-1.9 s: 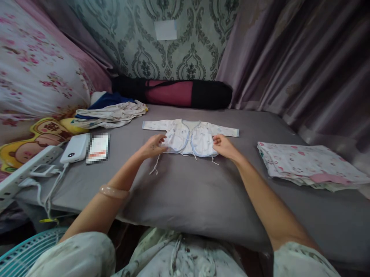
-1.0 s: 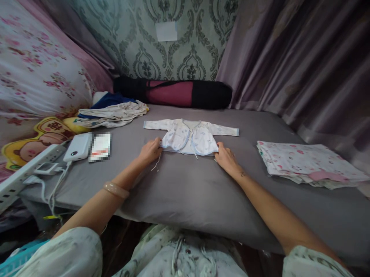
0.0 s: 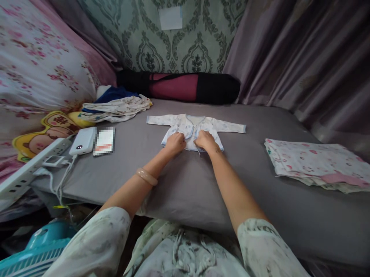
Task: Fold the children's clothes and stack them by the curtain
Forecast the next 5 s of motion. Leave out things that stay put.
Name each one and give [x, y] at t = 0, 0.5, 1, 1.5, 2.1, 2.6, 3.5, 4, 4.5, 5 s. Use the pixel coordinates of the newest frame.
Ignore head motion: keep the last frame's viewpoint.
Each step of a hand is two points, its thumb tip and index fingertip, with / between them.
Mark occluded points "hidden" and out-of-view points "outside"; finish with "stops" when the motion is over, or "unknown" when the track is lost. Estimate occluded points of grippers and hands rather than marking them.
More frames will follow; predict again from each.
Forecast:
left hand: [182, 141]/[184, 142] [191, 137]/[193, 136] [198, 154]/[196, 152] [169, 137]/[166, 139] [168, 141]/[167, 138] [184, 136]/[187, 137] [186, 138]/[181, 131] [190, 140]/[181, 131] [193, 136]/[188, 140] [188, 140]/[187, 142]
right hand: [196, 143]/[195, 140] [199, 132]/[199, 131] [191, 136]/[191, 134] [216, 133]/[216, 139] [216, 145]/[221, 153] [201, 136]/[205, 128] [191, 124]/[194, 123] [195, 120]/[195, 120] [200, 124]/[197, 123] [199, 121]/[198, 120]

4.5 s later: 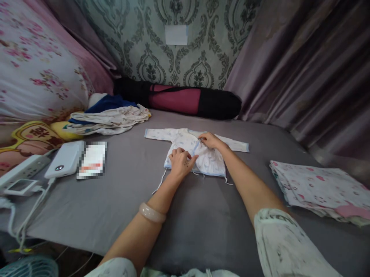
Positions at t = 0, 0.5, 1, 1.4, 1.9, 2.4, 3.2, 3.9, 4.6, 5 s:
left hand: [196, 156]/[191, 159] [191, 159]/[190, 161] [197, 162]/[198, 152] [199, 165]/[195, 153] [199, 165]/[195, 153] [197, 162]/[194, 153] [170, 158]/[167, 158] [175, 161]/[179, 153] [173, 154]/[170, 150] [170, 159]/[167, 158]
right hand: [202, 140]/[198, 139] [202, 137]/[200, 136] [198, 147]/[197, 141] [200, 142]/[202, 136] [201, 139]/[202, 133] [198, 164]/[197, 153] [179, 155]/[177, 149] [177, 138]/[178, 134] [187, 136]/[189, 129] [178, 155]/[180, 146]

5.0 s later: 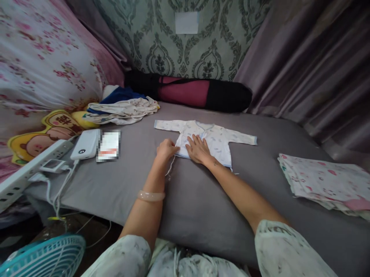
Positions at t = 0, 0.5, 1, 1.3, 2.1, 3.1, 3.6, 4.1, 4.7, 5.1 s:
left hand: [178, 148]/[175, 148] [172, 144]/[171, 145] [176, 140]/[175, 140] [196, 145]/[195, 138] [207, 147]/[207, 146] [220, 137]/[222, 135] [223, 138]/[222, 134] [228, 141]/[225, 132] [228, 142]/[224, 131] [222, 137]/[222, 128]
right hand: [186, 145]/[188, 137] [178, 147]/[179, 138] [178, 148]/[178, 139] [209, 139]/[209, 132] [254, 135]/[251, 134] [256, 140]/[257, 141] [254, 140]/[254, 140] [257, 129]/[254, 129] [244, 123]/[241, 121] [236, 124]/[234, 122]

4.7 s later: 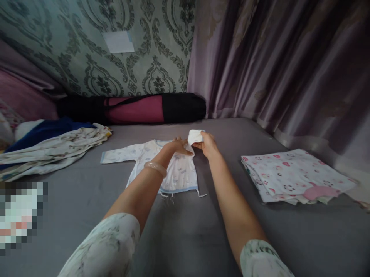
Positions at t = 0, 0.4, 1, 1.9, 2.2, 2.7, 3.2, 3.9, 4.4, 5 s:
left hand: [192, 156]/[188, 143] [184, 152]/[184, 141] [164, 143]/[164, 139] [161, 150]/[165, 144] [161, 153]/[165, 146] [162, 154]/[164, 148] [157, 151]/[155, 146] [136, 149]/[136, 147] [119, 151]/[119, 148] [108, 155]/[104, 156]
right hand: [200, 133]/[198, 132] [194, 135]/[191, 134] [173, 147]/[167, 143] [183, 151]/[183, 141] [183, 152]/[184, 142] [183, 151]/[184, 143] [170, 144]/[180, 139] [161, 146]/[169, 139] [153, 154]/[159, 145] [153, 153]/[157, 148]

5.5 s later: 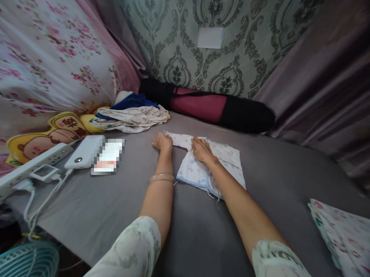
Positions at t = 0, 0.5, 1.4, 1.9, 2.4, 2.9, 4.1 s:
left hand: [166, 136]/[164, 135] [166, 129]/[166, 127] [186, 121]/[187, 123] [214, 130]/[214, 136] [194, 133]/[195, 131] [201, 147]/[202, 138] [210, 147]/[209, 143]
right hand: [193, 145]/[190, 140] [191, 143]/[191, 143] [213, 137]/[207, 135] [221, 143]/[213, 142] [218, 146]/[216, 143] [224, 149]/[223, 150] [211, 154]/[210, 146]

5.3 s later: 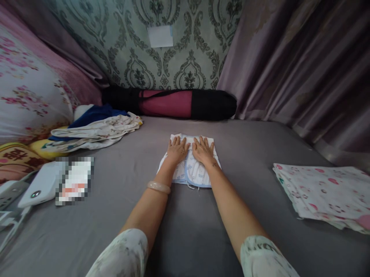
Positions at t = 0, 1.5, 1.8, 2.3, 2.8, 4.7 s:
left hand: [189, 145]/[185, 139] [185, 144]/[180, 139] [181, 144]/[177, 138] [182, 144]/[178, 138] [182, 167]/[180, 156] [157, 182]/[162, 181]
right hand: [194, 144]/[194, 139] [191, 144]/[193, 138] [191, 145]/[192, 139] [191, 147]/[193, 139] [193, 163]/[196, 152] [226, 188]/[212, 182]

